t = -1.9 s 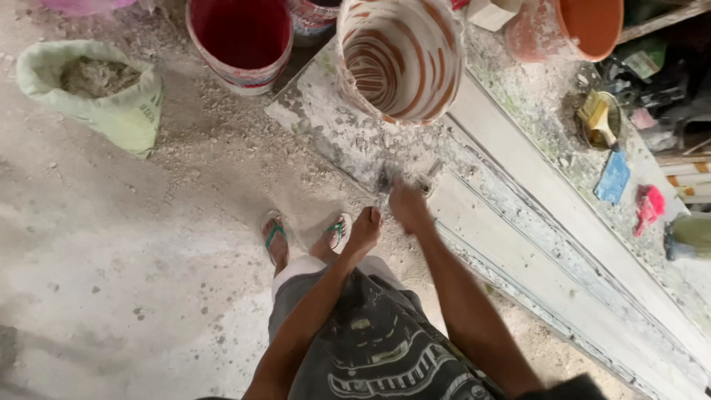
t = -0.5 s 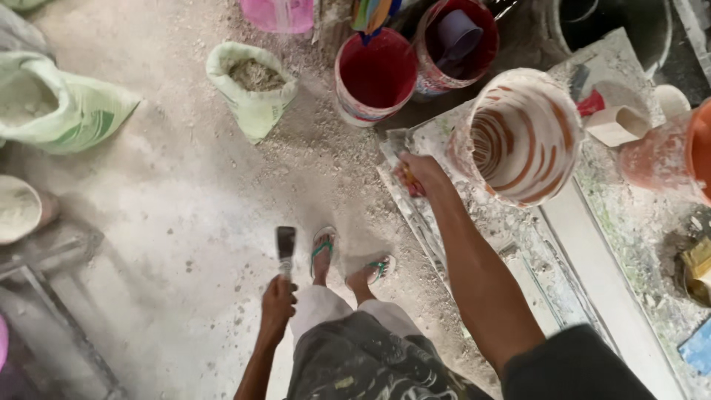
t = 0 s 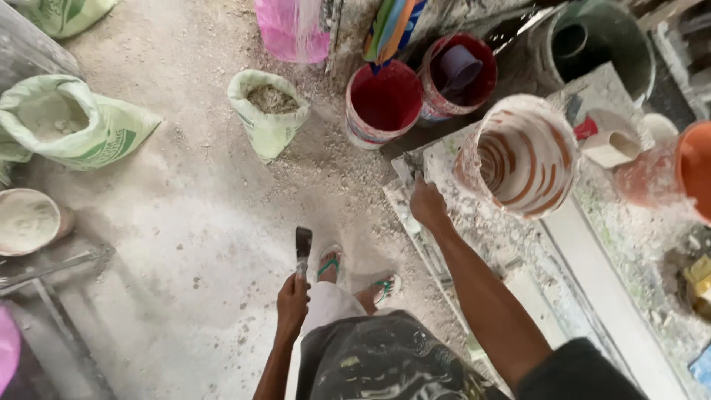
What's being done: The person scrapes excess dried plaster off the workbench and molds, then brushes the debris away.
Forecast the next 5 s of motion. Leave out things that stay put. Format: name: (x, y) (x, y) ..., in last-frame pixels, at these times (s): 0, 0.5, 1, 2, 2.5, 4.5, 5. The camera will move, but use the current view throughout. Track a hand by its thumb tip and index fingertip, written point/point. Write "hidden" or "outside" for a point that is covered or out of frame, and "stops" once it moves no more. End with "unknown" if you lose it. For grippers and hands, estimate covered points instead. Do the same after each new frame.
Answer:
yellow-handled metal scraper: (302, 256) (422, 247) (454, 272) (443, 258) (441, 257) (538, 302) outside
red-handled metal scraper: (417, 173) (433, 289) (448, 277) (482, 279) (468, 272) (652, 241) (652, 241)
left hand: (300, 275)/(309, 278) (406, 260)/(406, 267) (444, 271)/(435, 276) (439, 265)/(433, 251) (420, 271)/(419, 253) (545, 333)/(528, 313) (455, 292)/(460, 277)
right hand: (419, 190)/(419, 173) (430, 285)/(437, 273) (445, 287)/(436, 300) (464, 294)/(470, 291) (456, 285)/(458, 291) (530, 322)/(513, 311) outside

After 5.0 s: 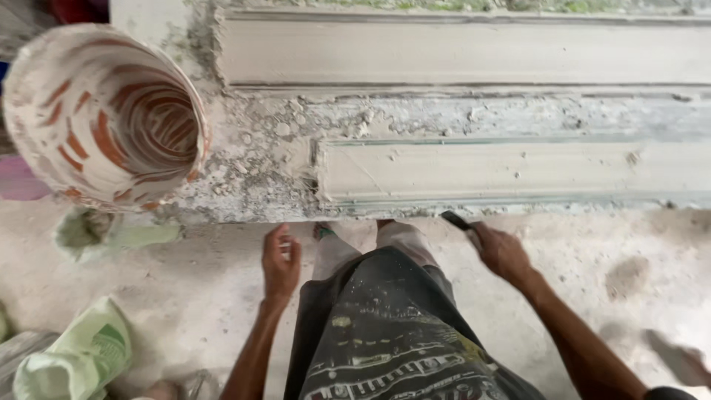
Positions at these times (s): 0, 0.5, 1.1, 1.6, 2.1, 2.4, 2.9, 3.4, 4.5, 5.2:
yellow-handled metal scraper: (464, 228) (379, 209) (421, 205) (511, 218) (325, 259) (519, 215) (321, 220) (522, 250) (571, 216) (579, 211)
left hand: (294, 243)/(284, 227) (279, 286)/(265, 277) (328, 320)/(315, 312) (310, 364)/(298, 359) (301, 360)/(288, 356) (318, 397)/(309, 398) (305, 354)/(288, 347) (315, 262)/(306, 258) (387, 193)/(393, 161) (538, 192)/(551, 165)
right hand: (468, 238)/(470, 231) (391, 230)/(395, 230) (427, 212)/(433, 221) (497, 219)/(504, 218) (345, 262)/(325, 241) (536, 230)/(517, 210) (341, 223)/(331, 214) (520, 249)/(513, 238) (556, 211)/(553, 211) (584, 215)/(592, 212)

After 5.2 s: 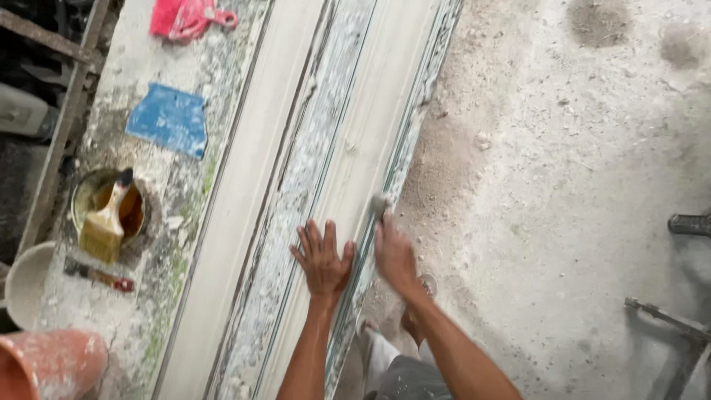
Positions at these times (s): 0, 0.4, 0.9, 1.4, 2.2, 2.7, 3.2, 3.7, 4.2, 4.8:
yellow-handled metal scraper: (380, 211) (427, 57) outside outside outside outside outside outside outside outside
left hand: (348, 245)/(329, 224) (350, 245)/(331, 221) (343, 196)/(322, 181) outside outside outside outside outside outside outside
right hand: (382, 213)/(390, 192) (428, 73)/(423, 76) outside outside outside outside outside outside outside outside

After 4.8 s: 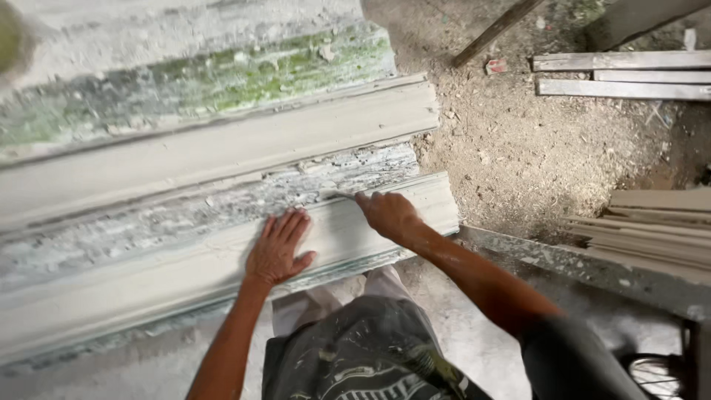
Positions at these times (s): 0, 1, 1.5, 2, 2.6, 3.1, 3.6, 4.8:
yellow-handled metal scraper: (347, 196) (451, 173) (242, 228) (323, 204) (248, 229) outside outside outside
left hand: (316, 256)/(310, 219) (280, 245)/(255, 223) (192, 266)/(151, 289) (187, 271)/(146, 295) (66, 330)/(34, 362) outside outside outside
right hand: (379, 214)/(364, 199) (457, 177)/(442, 170) (243, 234)/(252, 225) (326, 212)/(325, 201) (242, 231)/(235, 221) outside outside outside

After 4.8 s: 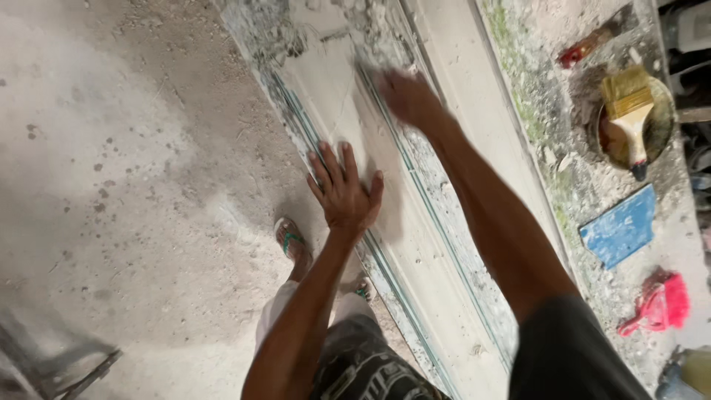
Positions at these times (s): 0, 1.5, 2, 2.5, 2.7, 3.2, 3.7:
yellow-handled metal scraper: (371, 73) (395, 90) (469, 245) (357, 15) (432, 161) (457, 154) outside
left hand: (381, 175)/(346, 146) (374, 176)/(343, 148) (376, 175)/(347, 146) (365, 180)/(333, 141) (283, 13)/outside outside outside
right hand: (377, 92)/(378, 86) (400, 108)/(398, 88) (460, 249)/(458, 224) (356, 37)/(365, 30) (435, 178)/(439, 168) (449, 161)/(455, 178) outside

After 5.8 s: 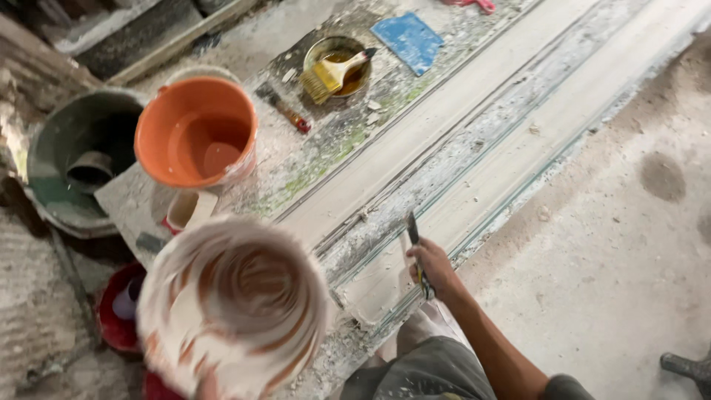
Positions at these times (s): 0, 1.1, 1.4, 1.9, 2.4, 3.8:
yellow-handled metal scraper: (417, 247) (485, 221) (487, 203) (393, 248) (303, 276) (471, 132)
plaster-coated orange bucket: hidden (386, 1) (373, 18) stops
right hand: (414, 249)/(413, 239) (482, 233)/(472, 226) (486, 214)/(475, 217) (397, 249)/(398, 242) (291, 286)/(306, 278) (460, 140)/(462, 141)

